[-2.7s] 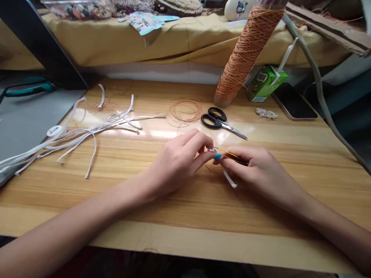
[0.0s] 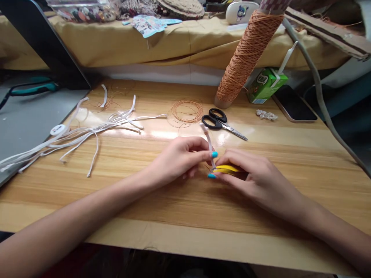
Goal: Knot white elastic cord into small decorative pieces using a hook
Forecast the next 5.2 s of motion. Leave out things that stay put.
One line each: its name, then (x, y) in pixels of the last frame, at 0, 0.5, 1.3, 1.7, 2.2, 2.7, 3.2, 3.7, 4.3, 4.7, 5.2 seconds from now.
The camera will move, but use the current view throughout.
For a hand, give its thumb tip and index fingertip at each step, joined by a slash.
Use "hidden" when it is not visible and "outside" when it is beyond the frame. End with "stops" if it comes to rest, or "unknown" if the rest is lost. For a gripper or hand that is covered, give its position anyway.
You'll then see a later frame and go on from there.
yellow tweezers: (231, 169) (224, 153) (223, 155) (220, 154) (220, 154) (220, 154) (218, 157) (221, 153) (216, 155) (217, 156) (219, 154)
short knotted white cord piece: (210, 145) (197, 134) (202, 137) (199, 135) (202, 135) (207, 137) (208, 141) (206, 141) (205, 139) (206, 139) (201, 147)
left hand: (214, 153)/(211, 159) (204, 138)/(202, 144) (209, 149)/(207, 150) (207, 149)/(206, 153) (206, 155)/(210, 151) (205, 155)/(211, 150) (205, 155)/(209, 159) (209, 155)/(214, 156) (206, 149)/(212, 151) (207, 149)/(213, 152) (196, 131)/(195, 128)
right hand: (215, 171)/(216, 173) (230, 151)/(219, 150) (231, 152)/(221, 155) (225, 158)/(219, 157) (226, 157)/(219, 159) (236, 157)/(221, 153) (226, 161)/(222, 159) (231, 152)/(223, 154) (225, 159)/(220, 161) (228, 157)/(221, 159) (231, 154)/(222, 154)

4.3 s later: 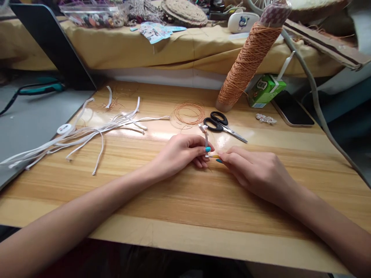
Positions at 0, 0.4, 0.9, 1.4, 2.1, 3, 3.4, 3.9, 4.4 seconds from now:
yellow tweezers: (217, 157) (218, 157) (220, 155) (212, 164) (211, 155) (224, 149) (223, 151) (223, 154) (236, 155)
short knotted white cord piece: (206, 141) (208, 141) (203, 148) (198, 152) (198, 147) (209, 155) (207, 152) (210, 153) (215, 143)
left hand: (207, 150)/(214, 152) (209, 150)/(215, 154) (199, 133)/(197, 130) (195, 136)/(198, 140) (195, 134)/(198, 138) (211, 149)/(210, 153) (209, 149)/(207, 155) (208, 150)/(204, 152) (204, 129)/(200, 147)
right hand: (226, 160)/(221, 162) (229, 158)/(222, 160) (231, 155)/(223, 156) (217, 168)/(213, 163) (215, 160)/(210, 154) (230, 152)/(229, 158) (227, 156)/(227, 161) (223, 160)/(227, 162) (236, 154)/(236, 162)

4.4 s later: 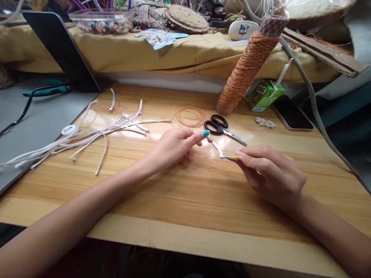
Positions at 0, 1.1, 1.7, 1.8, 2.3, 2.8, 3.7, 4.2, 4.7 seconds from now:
yellow tweezers: (235, 158) (213, 157) (215, 158) (214, 157) (215, 152) (216, 149) (217, 149) (212, 150) (211, 153)
short knotted white cord piece: (216, 146) (200, 149) (202, 151) (201, 150) (200, 146) (201, 147) (201, 151) stops
left hand: (205, 132)/(201, 149) (197, 134)/(201, 140) (199, 137)/(206, 141) (199, 137)/(206, 142) (197, 135)/(203, 141) (200, 138)/(205, 145) (199, 140)/(205, 146) stops
right hand: (236, 157)/(235, 165) (218, 163)/(216, 163) (224, 159)/(216, 158) (224, 160)/(215, 158) (217, 157)/(211, 150) (225, 149)/(217, 147) (221, 150)/(212, 146) (216, 158)/(211, 150) (223, 155)/(213, 150)

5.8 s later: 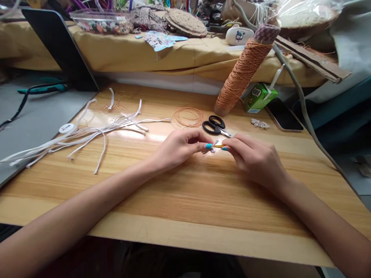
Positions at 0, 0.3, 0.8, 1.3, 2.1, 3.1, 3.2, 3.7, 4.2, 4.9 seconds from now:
yellow tweezers: (220, 147) (255, 132) (230, 155) (230, 155) (227, 155) (235, 152) (235, 151) (241, 159) (257, 153) (270, 153)
short knotted white cord piece: (213, 147) (212, 148) (216, 151) (216, 154) (214, 154) (216, 153) (216, 153) (218, 157) (208, 159) (208, 159)
left hand: (207, 143)/(208, 145) (207, 146)/(210, 147) (214, 150)/(215, 151) (214, 155)/(215, 158) (210, 150)/(214, 153) (213, 152)/(218, 151) (213, 151)/(217, 151) (213, 154)/(216, 153) (204, 147)/(211, 146) (193, 128)/(195, 128)
right hand: (230, 144)/(227, 146) (239, 136)/(240, 127) (220, 156)/(215, 155) (218, 155)/(217, 163) (215, 157)/(208, 160) (221, 155)/(222, 166) (222, 154)/(222, 165) (223, 150)/(223, 162) (252, 133)/(237, 126) (236, 137)/(230, 144)

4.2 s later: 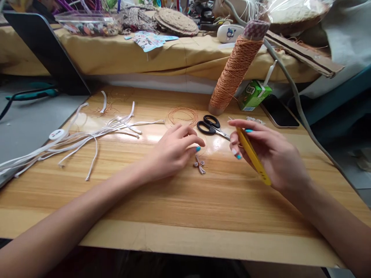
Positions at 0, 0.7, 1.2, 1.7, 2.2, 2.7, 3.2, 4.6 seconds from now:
yellow tweezers: (250, 152) (263, 152) (255, 148) (258, 149) (261, 154) (256, 155) (254, 155) (269, 144)
left hand: (198, 148)/(205, 147) (186, 129)/(189, 129) (85, 64)/(31, 49) (73, 55)/(30, 42) (71, 50)/(31, 42) (86, 81)/(80, 79) outside outside
right hand: (245, 132)/(230, 125) (229, 137)/(224, 144) (222, 140)/(220, 144) (224, 142)/(221, 145) (221, 150)/(222, 152) (222, 151)/(219, 152) (220, 149)/(214, 151) (231, 134)/(229, 135)

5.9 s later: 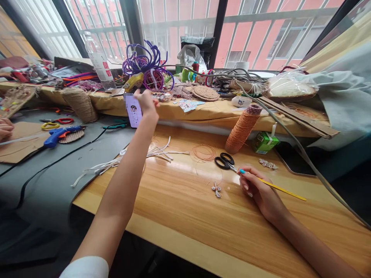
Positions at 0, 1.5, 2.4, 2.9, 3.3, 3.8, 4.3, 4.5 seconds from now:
yellow tweezers: (271, 185) (269, 185) (268, 186) (264, 187) (264, 188) (262, 190) (253, 196) (252, 199)
right hand: (241, 171)/(240, 173) (239, 172)/(238, 174) (239, 173)/(237, 176) (237, 175)/(235, 177) (237, 174)/(234, 177) (237, 174)/(235, 173) (230, 181)/(229, 178) (228, 186)/(225, 180)

